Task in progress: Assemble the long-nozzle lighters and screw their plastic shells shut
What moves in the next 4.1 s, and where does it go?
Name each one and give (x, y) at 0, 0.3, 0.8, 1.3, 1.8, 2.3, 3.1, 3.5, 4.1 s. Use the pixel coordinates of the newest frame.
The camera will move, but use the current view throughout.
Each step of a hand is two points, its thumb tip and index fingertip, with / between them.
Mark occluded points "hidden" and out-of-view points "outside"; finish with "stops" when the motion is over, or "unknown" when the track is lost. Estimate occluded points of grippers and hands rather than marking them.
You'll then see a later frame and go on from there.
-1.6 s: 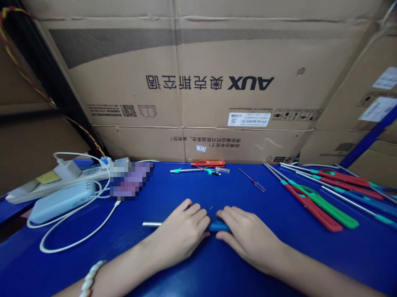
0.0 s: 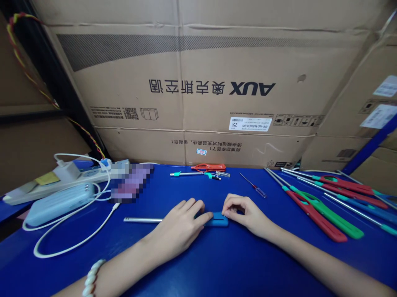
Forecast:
blue long-nozzle lighter: (183, 220) (183, 220) (183, 221) (179, 230) (176, 229) (180, 231) (179, 231) (180, 232) (180, 238)
small screwdriver: (254, 186) (254, 186) (254, 186) (254, 186) (261, 183) (261, 188) (247, 206) (245, 209) hidden
left hand: (200, 222)/(214, 215) (200, 222)/(214, 216) (201, 223)/(215, 218) (204, 231)/(218, 230) (196, 237)/(226, 222) (199, 240)/(230, 225) (200, 240)/(229, 223) (200, 242)/(229, 224) (202, 250)/(231, 230)
right hand: (221, 212)/(225, 217) (220, 211)/(225, 217) (224, 216)/(226, 213) (236, 196)/(238, 198) (268, 185)/(271, 188) (263, 179)/(265, 177) (244, 201)/(243, 198) (241, 208)/(235, 198) (242, 214)/(226, 200)

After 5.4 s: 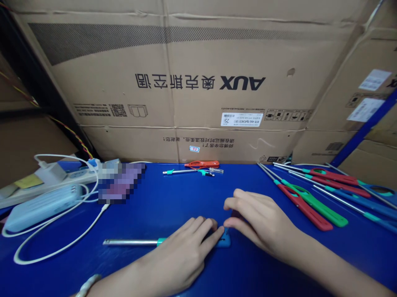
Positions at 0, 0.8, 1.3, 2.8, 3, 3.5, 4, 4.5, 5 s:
blue long-nozzle lighter: (174, 242) (174, 240) (174, 241) (174, 240) (174, 240) (175, 240) (174, 240) (175, 241) (183, 227)
small screwdriver: (232, 216) (230, 216) (231, 216) (231, 216) (231, 218) (231, 218) (230, 219) (243, 219) (253, 219)
left hand: (197, 253)/(227, 230) (197, 251)/(227, 228) (197, 252)/(227, 229) (198, 251)/(228, 229) (197, 252)/(226, 230) (199, 251)/(227, 230) (197, 253)/(226, 231) (198, 253)/(226, 230) (204, 244)/(227, 230)
right hand: (230, 220)/(224, 211) (230, 220)/(222, 212) (231, 218)/(222, 205) (233, 216)/(225, 215) (233, 223)/(220, 218) (231, 216)/(224, 218) stops

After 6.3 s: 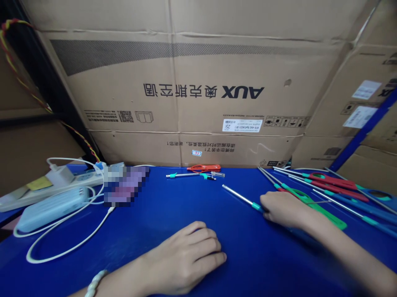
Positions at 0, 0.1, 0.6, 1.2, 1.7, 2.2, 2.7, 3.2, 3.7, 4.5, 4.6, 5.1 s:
blue long-nozzle lighter: (273, 214) (277, 212) (283, 203) stops
small screwdriver: (313, 203) (317, 199) hidden hidden hidden hidden hidden (240, 188) stops
red plastic shell half: (203, 167) (203, 167) (203, 167) (203, 167) (203, 167) (205, 167) (204, 178) (205, 214) (206, 198) (203, 202) stops
red plastic shell half: (203, 170) (203, 170) (203, 170) (203, 170) (203, 170) (205, 170) (204, 181) (203, 222) (206, 213) stops
metal nozzle with green trigger and wires: (190, 175) (190, 175) (190, 175) (190, 175) (190, 175) (190, 175) (188, 184) (184, 229) stops
clear gas tank: (218, 175) (218, 175) (218, 175) (218, 175) (218, 175) (216, 173) (217, 185) (226, 225) stops
left hand: (215, 263)/(229, 259) (214, 262)/(229, 260) (211, 256)/(226, 256) (209, 256)/(225, 255) (205, 237)/(218, 235) (200, 170)/(199, 165) (197, 183)/(197, 183) (196, 225)/(196, 225) (193, 201)/(194, 205) (208, 229)/(215, 228) (206, 224)/(211, 228) (215, 196)/(218, 201)
right hand: (268, 212)/(266, 212) (269, 205)/(267, 204) (268, 191)/(270, 190) (240, 195)/(235, 199) (245, 193)/(236, 196) (217, 170)/(210, 164) (220, 185)/(212, 182) (231, 226)/(218, 219) (233, 192)/(231, 193) (227, 202)/(225, 208) (228, 201)/(226, 208) (232, 200)/(232, 209)

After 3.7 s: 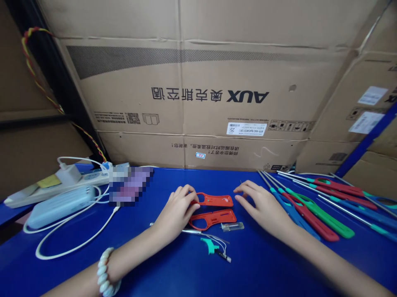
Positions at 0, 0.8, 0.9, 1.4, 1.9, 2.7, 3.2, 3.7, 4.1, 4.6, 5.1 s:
clear gas tank: (233, 226) (233, 226) (233, 226) (233, 226) (233, 226) (229, 221) (231, 224) (234, 222) (229, 218) (227, 224) (226, 226)
left hand: (198, 203)/(198, 207) (213, 231)/(219, 231) (211, 227)/(216, 230) (220, 199)/(222, 203) (222, 199)/(223, 203) (214, 208)/(212, 221) (223, 218)/(219, 230) (227, 221)/(224, 235) (219, 213)/(215, 228) (219, 220)/(215, 234) (217, 223)/(213, 235)
right hand: (238, 195)/(235, 196) (231, 205)/(229, 211) (232, 204)/(230, 211) (237, 203)/(236, 212) (234, 208)/(232, 215) (228, 225)/(225, 220) (225, 227)/(223, 228) (228, 222)/(226, 226) (229, 222)/(220, 221) (226, 226)/(221, 227) (226, 228)/(221, 229)

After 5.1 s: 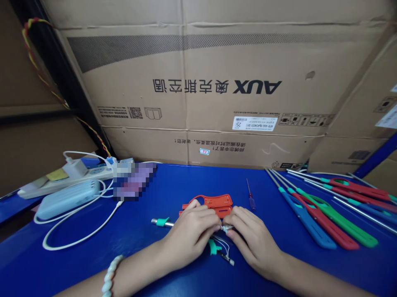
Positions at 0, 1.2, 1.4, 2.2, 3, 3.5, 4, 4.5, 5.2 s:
clear gas tank: (229, 227) (229, 231) (228, 232) (234, 216) (235, 216) (233, 226) (232, 228) stops
left hand: (219, 224)/(216, 236) (216, 225)/(215, 239) (219, 226)/(214, 241) (223, 236)/(222, 239) (219, 227)/(220, 232) (221, 222)/(222, 230) (221, 225)/(222, 235) (220, 224)/(221, 236) (220, 228)/(219, 237)
right hand: (229, 229)/(224, 230) (228, 231)/(223, 231) (228, 233)/(223, 233) (232, 217)/(228, 218) (234, 217)/(230, 220) (231, 225)/(231, 233) (230, 227)/(229, 234) stops

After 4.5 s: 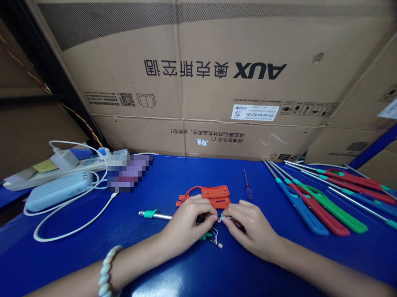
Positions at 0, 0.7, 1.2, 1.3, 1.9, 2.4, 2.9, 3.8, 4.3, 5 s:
red plastic shell half: (205, 202) (205, 202) (205, 202) (205, 202) (205, 202) (205, 202) (205, 202) (205, 202) (205, 202) (201, 219)
metal nozzle with green trigger and wires: (180, 220) (179, 220) (179, 220) (179, 220) (179, 220) (178, 221) (179, 220) (179, 217) (179, 208) (180, 212)
clear gas tank: (228, 219) (227, 219) (226, 219) (226, 219) (224, 220) (224, 220) (224, 219) (231, 217) (226, 208) (226, 213)
left hand: (217, 214)/(217, 225) (217, 217)/(215, 226) (217, 217)/(216, 226) (216, 218)/(215, 227) (216, 219)/(214, 228) (218, 221)/(217, 226) (185, 215)/(191, 218) (183, 218)/(192, 222) (185, 207)/(191, 210) (187, 210)/(191, 213)
right hand: (224, 218)/(225, 225) (225, 217)/(226, 226) (224, 218)/(225, 226) (224, 218)/(225, 226) (222, 220)/(223, 228) (223, 219)/(224, 227) (221, 221)/(213, 209) (229, 221)/(229, 219) (227, 209)/(223, 209) (229, 214)/(221, 210)

